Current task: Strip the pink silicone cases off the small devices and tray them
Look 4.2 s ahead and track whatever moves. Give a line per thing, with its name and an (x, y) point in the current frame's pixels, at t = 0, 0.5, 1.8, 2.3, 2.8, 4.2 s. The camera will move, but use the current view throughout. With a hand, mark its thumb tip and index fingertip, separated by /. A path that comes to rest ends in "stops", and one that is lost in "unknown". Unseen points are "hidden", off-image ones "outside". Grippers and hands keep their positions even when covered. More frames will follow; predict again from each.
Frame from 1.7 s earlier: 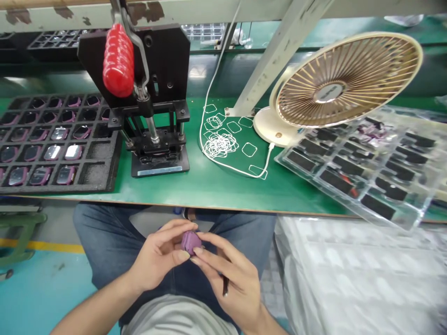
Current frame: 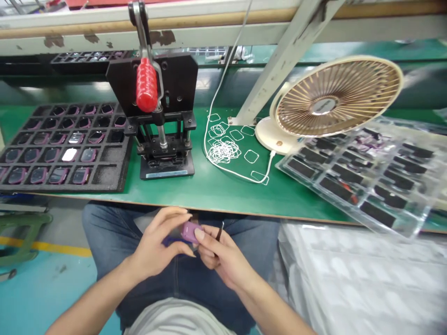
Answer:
purple smartwatch body: (191, 233) (164, 184) (160, 154) hidden hidden hidden
purple smartwatch with back cover: hidden hidden (181, 159) (143, 167) (105, 174) (105, 174)
purple smartwatch body: (80, 175) (80, 175) (80, 175) (80, 175) (80, 175) (47, 168)
purple watch back cover: (192, 232) (164, 183) (160, 154) hidden hidden hidden
black tweezers: (219, 233) (264, 177) (187, 175) (166, 157) (118, 117) (246, 192)
left hand: (191, 245)/(192, 218) (163, 189)/(166, 185) (156, 160)/(164, 156) unknown
right hand: (195, 230)/(198, 244) (203, 154)/(200, 154) (182, 166)/(177, 153) unknown

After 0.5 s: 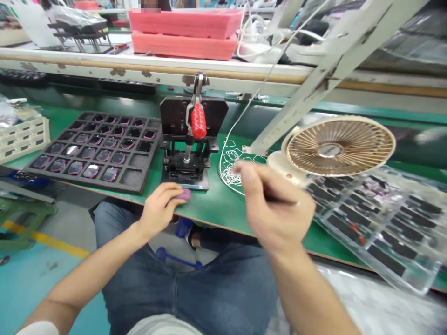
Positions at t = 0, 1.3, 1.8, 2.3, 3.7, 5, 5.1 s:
purple smartwatch body: (183, 195) (183, 168) hidden hidden hidden hidden hidden
purple smartwatch with back cover: hidden (200, 176) (165, 176) (131, 176) stops
purple smartwatch body: (110, 174) (110, 174) (110, 174) (110, 174) (94, 163) (188, 223) (189, 224)
purple watch back cover: (184, 194) (183, 168) hidden hidden hidden hidden hidden
black tweezers: (279, 200) (204, 191) (193, 172) (174, 139) (259, 214) (255, 211) (259, 217)
left hand: (182, 199)/(185, 196) (179, 173)/(186, 170) unknown
right hand: (232, 175)/(227, 175) (201, 182)/(197, 170) unknown

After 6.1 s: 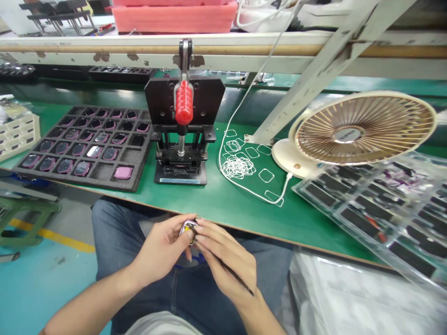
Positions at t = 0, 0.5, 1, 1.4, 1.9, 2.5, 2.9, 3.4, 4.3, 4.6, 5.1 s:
purple smartwatch body: (189, 232) (192, 228) (198, 235) (196, 239) (212, 250) (193, 218) (185, 221) (187, 223) (192, 237) (200, 242) (198, 242)
black tweezers: (228, 268) (238, 264) (288, 180) outside (425, 190) (234, 242) (219, 234) (222, 241) (217, 241) (216, 252) (211, 256)
left hand: (200, 230)/(201, 218) (189, 220)/(200, 212) (191, 229)/(198, 220) (188, 227)/(192, 223) (201, 237)/(203, 230) (187, 222)/(185, 204) (184, 233)/(176, 216) (184, 235)/(175, 218) (181, 235)/(190, 219) (189, 241)/(198, 227) (198, 247)/(201, 228)
right hand: (203, 247)/(195, 240) (214, 243)/(214, 240) (263, 169)/(260, 170) outside/(439, 197) (407, 201)/(411, 198) (202, 240)/(203, 238) (191, 236)/(193, 239) (190, 235)/(192, 238) (196, 236)/(196, 237) (197, 250)/(198, 258) (208, 252)/(201, 251)

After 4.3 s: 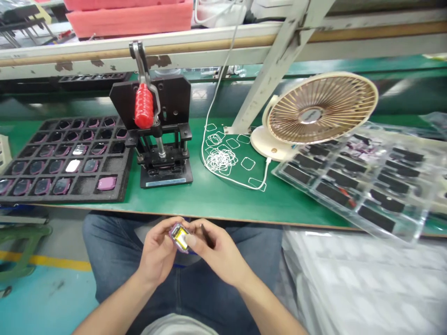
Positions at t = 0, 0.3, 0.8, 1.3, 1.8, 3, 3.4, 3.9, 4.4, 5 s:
purple smartwatch body: (180, 237) (188, 241) (181, 241) (199, 245) (231, 267) (193, 247) (194, 250) (191, 246) (188, 253) (181, 243)
purple watch back cover: hidden hidden hidden hidden hidden (202, 250) (196, 248) (192, 244) (189, 252) (181, 243)
black tweezers: (207, 236) (207, 247) (202, 252) outside hidden (232, 288) (224, 293) (206, 295) (203, 288) (206, 245)
left hand: (170, 237)/(179, 219) (178, 242)/(187, 226) (190, 246)/(192, 226) (206, 243)/(203, 237) (228, 256)/(235, 250) (190, 257)/(191, 233) (193, 263)/(193, 235) (191, 257)/(190, 232) (188, 250)/(186, 241) (173, 240)/(184, 238)
right hand: (186, 236)/(188, 236) (187, 249)/(191, 256) (198, 250)/(193, 249) outside unknown

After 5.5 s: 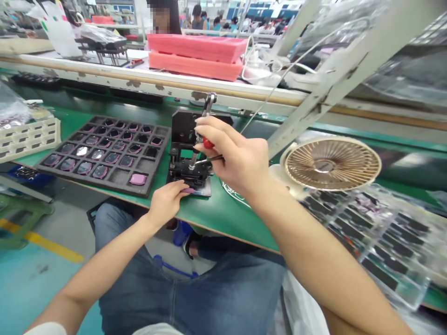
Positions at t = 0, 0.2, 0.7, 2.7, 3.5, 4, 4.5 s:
purple smartwatch body: hidden (189, 174) (189, 174) (146, 164) stops
purple smartwatch body: (187, 190) (186, 189) (166, 213) hidden hidden hidden hidden
purple smartwatch body: (100, 171) (100, 171) (100, 171) (100, 171) (140, 181) (190, 229) (187, 229)
purple watch back cover: hidden (189, 174) (189, 173) (146, 163) stops
purple watch back cover: (187, 190) (186, 189) (166, 212) hidden hidden hidden hidden
black tweezers: (210, 159) (262, 102) (194, 180) (225, 155) (238, 224) (226, 260) (221, 260)
red-handled press lever: (209, 138) (234, 68) (216, 71) (217, 119) (209, 132) stops
left hand: (186, 189)/(191, 187) (185, 190)/(190, 188) (165, 213)/(168, 206) (126, 168)/(132, 163) (142, 176)/(146, 172) (197, 224)/(196, 215) (194, 225)/(193, 217)
right hand: (202, 139)/(197, 122) (237, 94)/(232, 74) (190, 180)/(189, 171) (201, 133)/(204, 111) (247, 212)/(224, 214) (201, 241)/(198, 233) (199, 241)/(194, 234)

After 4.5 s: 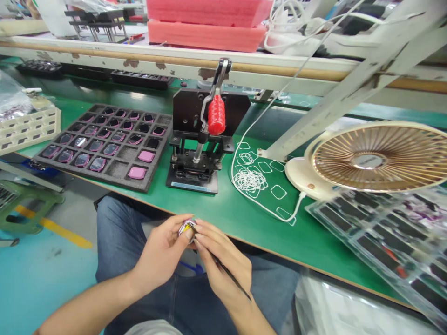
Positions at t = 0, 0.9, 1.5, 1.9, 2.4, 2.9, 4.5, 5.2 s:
purple smartwatch body: (188, 231) (191, 231) (195, 238) (191, 244) (198, 252) (218, 247) (196, 235) (203, 253)
black tweezers: (226, 272) (229, 268) (310, 199) outside outside outside (229, 259) outside
left hand: (195, 229)/(196, 217) (189, 222)/(198, 219) (191, 234)/(196, 224) (190, 235)/(194, 230) (197, 241)/(199, 230) (212, 238)/(219, 227) (195, 247)/(190, 228) (206, 249)/(204, 235)
right hand: (201, 245)/(194, 239) (204, 244)/(202, 240) (278, 186)/(272, 189) outside outside (397, 240)/(376, 224) (200, 244)/(198, 249) (319, 328)/outside

